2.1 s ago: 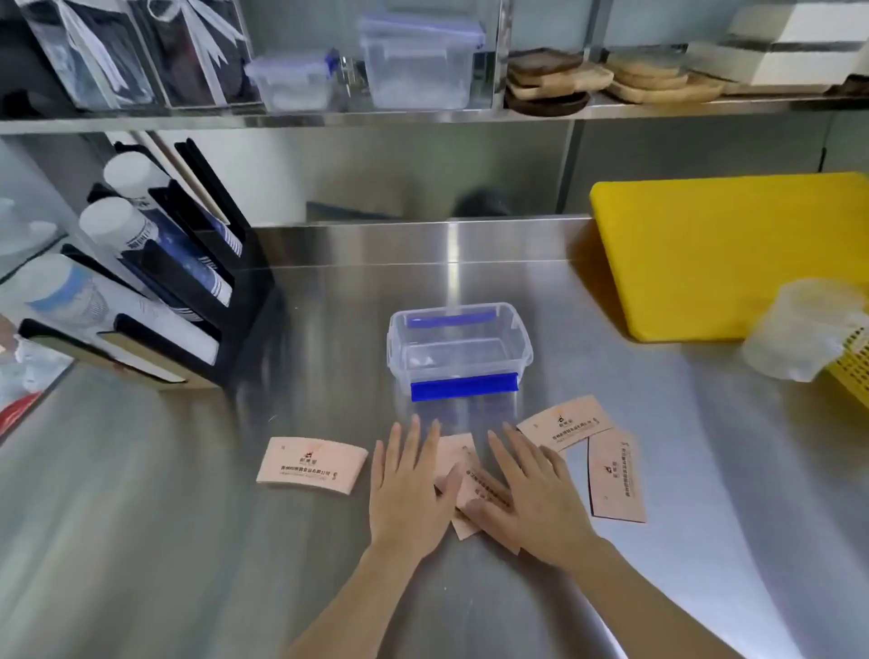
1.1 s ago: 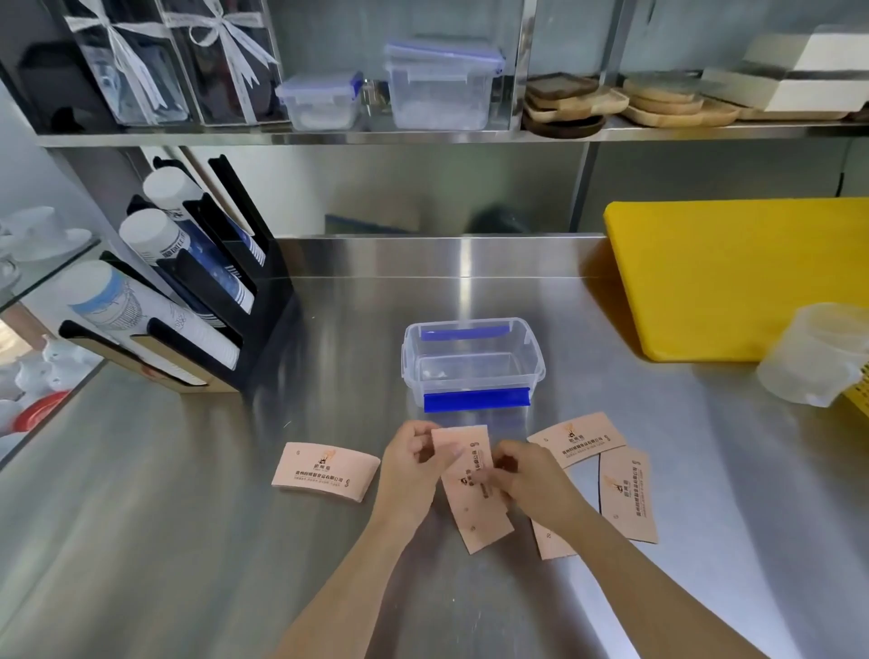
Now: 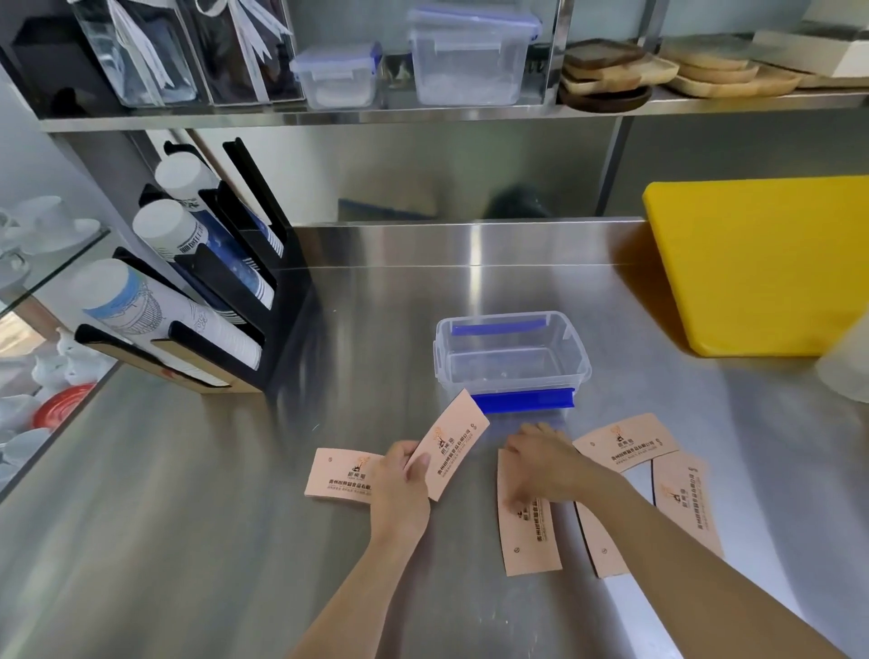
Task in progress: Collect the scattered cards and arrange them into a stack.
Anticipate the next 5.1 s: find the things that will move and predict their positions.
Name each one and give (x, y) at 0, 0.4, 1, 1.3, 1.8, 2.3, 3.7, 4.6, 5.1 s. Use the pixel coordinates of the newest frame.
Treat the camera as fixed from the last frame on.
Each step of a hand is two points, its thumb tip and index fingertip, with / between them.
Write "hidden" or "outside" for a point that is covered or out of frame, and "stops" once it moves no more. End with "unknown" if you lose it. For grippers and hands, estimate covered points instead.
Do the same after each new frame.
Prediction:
pink printed card: (447, 443) (458, 449) (492, 449) (491, 447) (513, 440) (512, 428) hidden hidden hidden
pink printed card: (527, 514) (496, 444) (504, 458) (527, 460) (590, 461) (597, 452) hidden hidden hidden
pink printed card: (626, 443) (626, 443) (626, 443) (626, 443) (618, 447) (631, 434) (525, 437) hidden hidden
pink printed card: (603, 530) (603, 530) (603, 530) (603, 530) (603, 530) (603, 530) (609, 529) (551, 463) (565, 457)
left hand: (421, 453)/(427, 448) (428, 454)/(442, 452) (448, 459)/(477, 449) (469, 469)/(479, 456) (486, 462)/(496, 451) (487, 454)/(494, 440) (489, 439)/(495, 424) (513, 462)/(519, 443) (523, 453)/(527, 435)
right hand: (507, 498)/(498, 448) (530, 449)/(539, 439) (522, 461)/(529, 458) (518, 464)/(529, 453) (607, 442)/(661, 420) (635, 415)/(652, 416) (598, 542)/(572, 462) (563, 456)/(581, 436) (665, 509)/(658, 443)

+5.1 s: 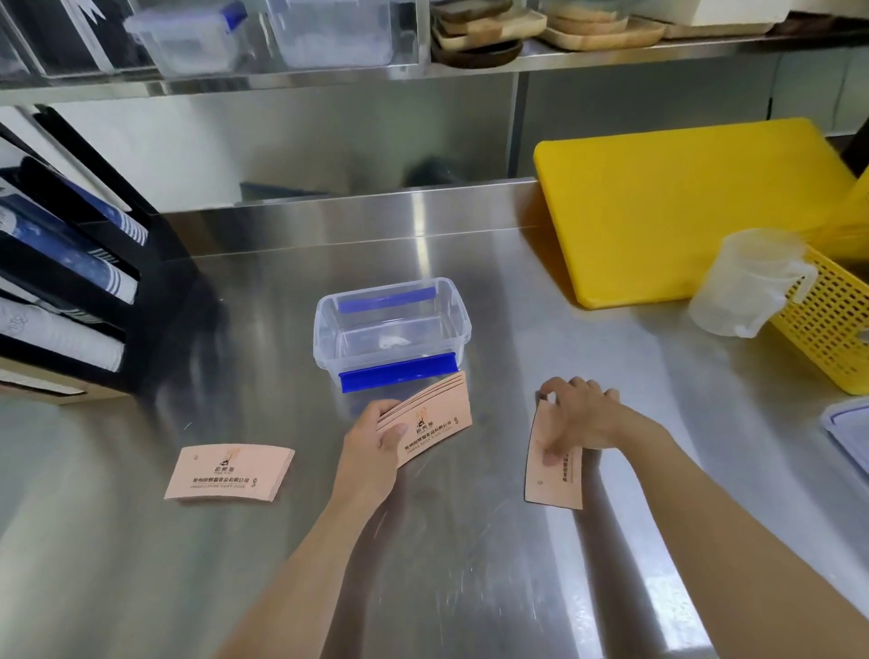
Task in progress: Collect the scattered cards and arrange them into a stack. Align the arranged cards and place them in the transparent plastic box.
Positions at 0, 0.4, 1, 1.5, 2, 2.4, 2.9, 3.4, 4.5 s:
pink printed card: (555, 454) (475, 436) (433, 434) (413, 446) (406, 457) (381, 436) (215, 456) (189, 458) (193, 481)
left hand: (398, 423)/(404, 405) (392, 421)/(398, 404) (409, 444)/(416, 417) (371, 408)/(384, 420) (352, 419)/(374, 440) (354, 451)/(343, 419) (193, 459)/(190, 448) (177, 460)/(168, 454) (194, 497)/(196, 464)
right hand: (542, 460)/(541, 397) (496, 414)/(518, 409) (462, 418)/(467, 390) (441, 412)/(440, 419) (421, 436)/(429, 425) (415, 422)/(423, 396) (283, 437)/(281, 441) (261, 442)/(279, 433) (264, 467)/(278, 444)

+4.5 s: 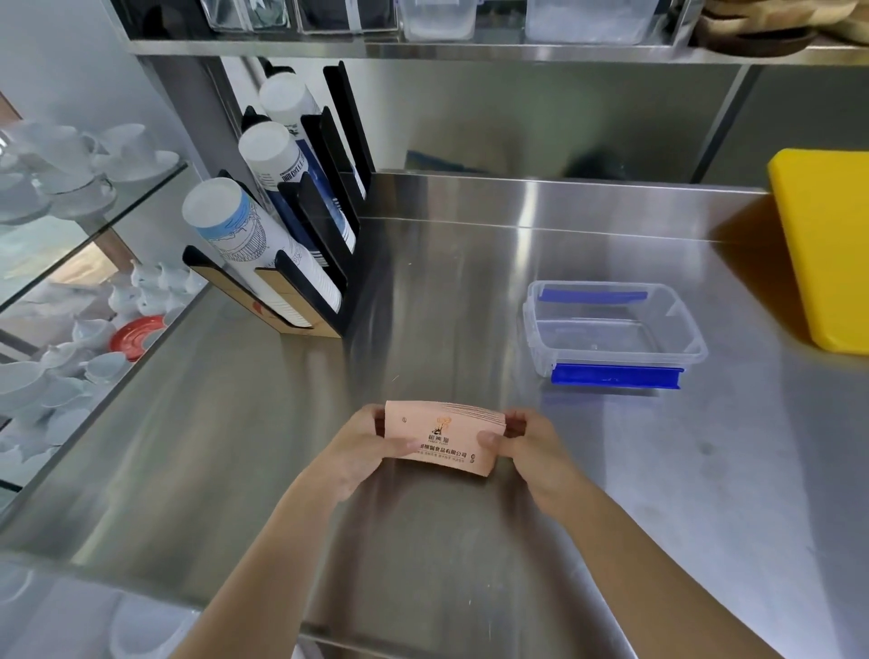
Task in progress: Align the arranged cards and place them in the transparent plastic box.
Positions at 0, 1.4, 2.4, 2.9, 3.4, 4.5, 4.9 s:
pink printed card: (443, 438) (477, 464) (483, 468) (479, 466) (516, 420) (611, 313) (602, 326)
small stack of pink cards: (443, 440) (477, 446) (482, 445) (478, 445) hidden hidden hidden
left hand: (418, 449)/(413, 418) (430, 427)/(447, 439) (447, 484)/(435, 450) (437, 490)/(425, 443) (468, 433)/(434, 444) (570, 307)/(566, 308) (565, 325)/(567, 320)
right hand: (479, 438)/(490, 419) (517, 417)/(505, 428) (511, 491)/(510, 428) (526, 476)/(532, 435) (565, 426)/(584, 419) (666, 331)/(656, 320) (650, 323)/(637, 316)

